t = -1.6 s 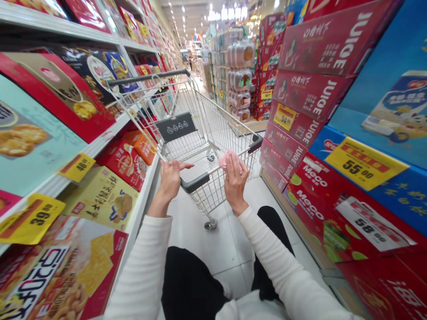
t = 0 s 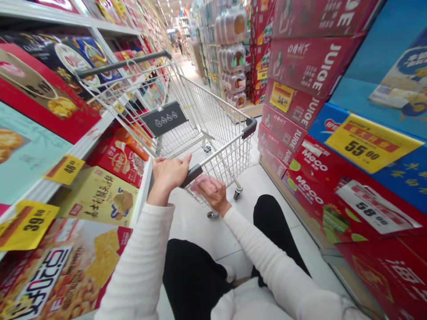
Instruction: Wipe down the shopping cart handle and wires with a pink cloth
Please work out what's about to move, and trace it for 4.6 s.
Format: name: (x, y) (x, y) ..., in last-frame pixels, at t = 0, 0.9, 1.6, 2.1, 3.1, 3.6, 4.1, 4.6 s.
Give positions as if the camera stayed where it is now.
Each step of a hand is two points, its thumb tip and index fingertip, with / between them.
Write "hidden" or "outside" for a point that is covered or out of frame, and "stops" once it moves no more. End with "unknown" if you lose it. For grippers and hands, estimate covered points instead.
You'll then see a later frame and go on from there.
metal shopping cart: (183, 138) (185, 136) (186, 135) (187, 134) (190, 133) (192, 132) (195, 133) (194, 136)
pink cloth: (201, 184) (228, 164) (243, 153) (236, 157) (227, 162) (231, 165) (227, 166) (207, 169)
right hand: (203, 190)/(196, 187) (227, 172)/(223, 165) (241, 161)/(240, 150) (237, 162)/(234, 152) (227, 169)/(225, 161) (229, 172)/(229, 162) (228, 171)/(222, 166) (208, 176)/(202, 171)

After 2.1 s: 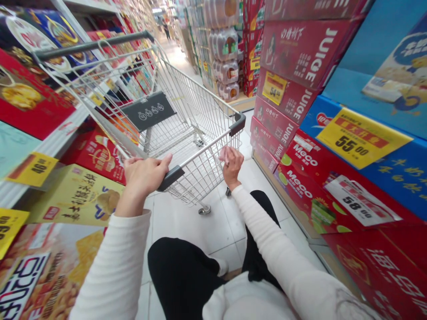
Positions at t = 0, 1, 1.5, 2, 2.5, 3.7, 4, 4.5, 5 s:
metal shopping cart: (170, 131) (174, 129) (176, 128) (177, 130) (176, 133) (166, 132) (167, 133) (167, 135) (165, 138)
pink cloth: (226, 155) (216, 160) (221, 162) (217, 164) (195, 167) (188, 194) (182, 193) (189, 179) (197, 188)
right hand: (226, 160)/(224, 149) (216, 167)/(214, 159) (219, 170)/(219, 159) (218, 169)/(212, 163) (197, 175)/(190, 170) (183, 207)/(178, 205) (178, 209)/(170, 210) (183, 199)/(173, 200) (194, 199)/(184, 202)

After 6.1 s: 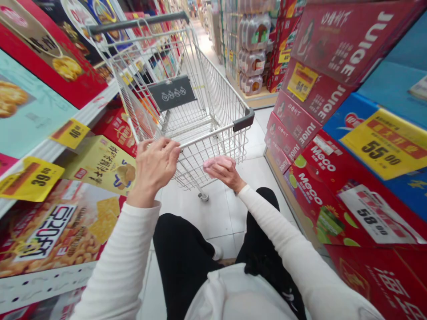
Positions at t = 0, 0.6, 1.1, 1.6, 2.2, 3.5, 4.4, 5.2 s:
metal shopping cart: (185, 114) (187, 111) (189, 110) (192, 111) (193, 111) (203, 112) hidden (186, 117)
pink cloth: (217, 164) (222, 147) (230, 138) (235, 158) (240, 153) (234, 160) (219, 169) (212, 177)
left hand: (179, 148)/(183, 148) (196, 137)/(195, 146) (195, 137)/(193, 147) (194, 137)/(193, 146) (160, 134)/(161, 144) (184, 128)/(186, 146) unknown
right hand: (213, 173)/(206, 170) (220, 158)/(215, 154) (231, 149)/(225, 143) (235, 161)/(230, 158) (245, 158)/(239, 152) (232, 168)/(234, 156) (214, 181)/(220, 166) (219, 185)/(212, 172)

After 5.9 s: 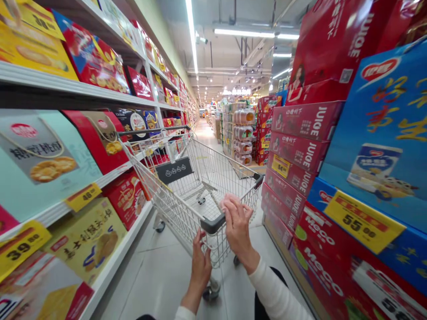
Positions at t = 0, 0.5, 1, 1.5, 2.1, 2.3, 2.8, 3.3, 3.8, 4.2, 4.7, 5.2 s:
pink cloth: (231, 204) (248, 189) (224, 208) (199, 221) (192, 212) (188, 211) (214, 232) (206, 236) (218, 242) (206, 244) (213, 244) (210, 253)
right hand: (231, 210)/(223, 202) (247, 192)/(239, 191) (235, 207)/(226, 200) (197, 224)/(199, 222) (191, 218)/(194, 216) (188, 215)/(192, 214) (218, 246)/(208, 236) (211, 257)/(202, 248) (221, 256)/(213, 247) (207, 258)/(202, 246) (218, 262)/(209, 251) (211, 270)/(204, 254)

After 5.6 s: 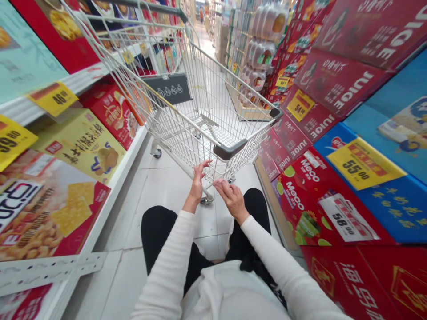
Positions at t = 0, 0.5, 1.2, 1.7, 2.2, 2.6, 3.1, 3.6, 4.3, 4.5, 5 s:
metal shopping cart: (195, 110) (195, 111) (196, 112) (194, 110) (195, 110) (193, 112) (190, 119) stops
pink cloth: (220, 183) (220, 186) (227, 187) (225, 179) (220, 174) (213, 178) (235, 164) (225, 165) (195, 175) stops
left hand: (194, 166)/(211, 161) (198, 170)/(209, 163) (199, 171)/(209, 163) (198, 172)/(206, 164) (193, 172)/(202, 165) (186, 176)/(193, 171) (174, 179)/(181, 174) unknown
right hand: (223, 193)/(214, 187) (223, 196)/(216, 191) (230, 195)/(223, 187) (227, 187)/(225, 177) (222, 183)/(218, 173) (217, 187)/(211, 179) (237, 173)/(234, 164) (230, 174)/(225, 167) (214, 200)/(224, 183) (214, 198)/(221, 183) (206, 199)/(214, 170)

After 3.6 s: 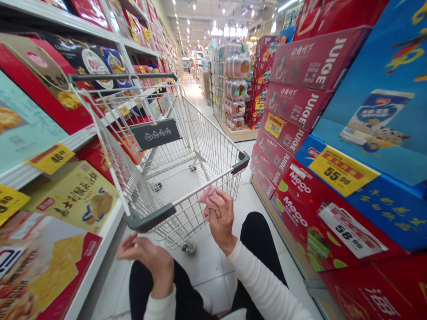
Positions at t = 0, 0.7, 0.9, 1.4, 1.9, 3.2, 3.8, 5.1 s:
metal shopping cart: (170, 159) (162, 163) (162, 163) (162, 163) (162, 163) (170, 163) (170, 164) (180, 161)
pink cloth: (209, 196) (169, 217) (168, 216) (167, 215) (157, 198) (228, 150) (207, 178) (225, 185)
right hand: (216, 205)/(209, 198) (189, 240)/(187, 224) (189, 239)/(183, 225) (180, 241)/(176, 213) (211, 145)/(203, 144) (240, 151)/(223, 151) (214, 191)/(203, 177) (220, 194)/(219, 184)

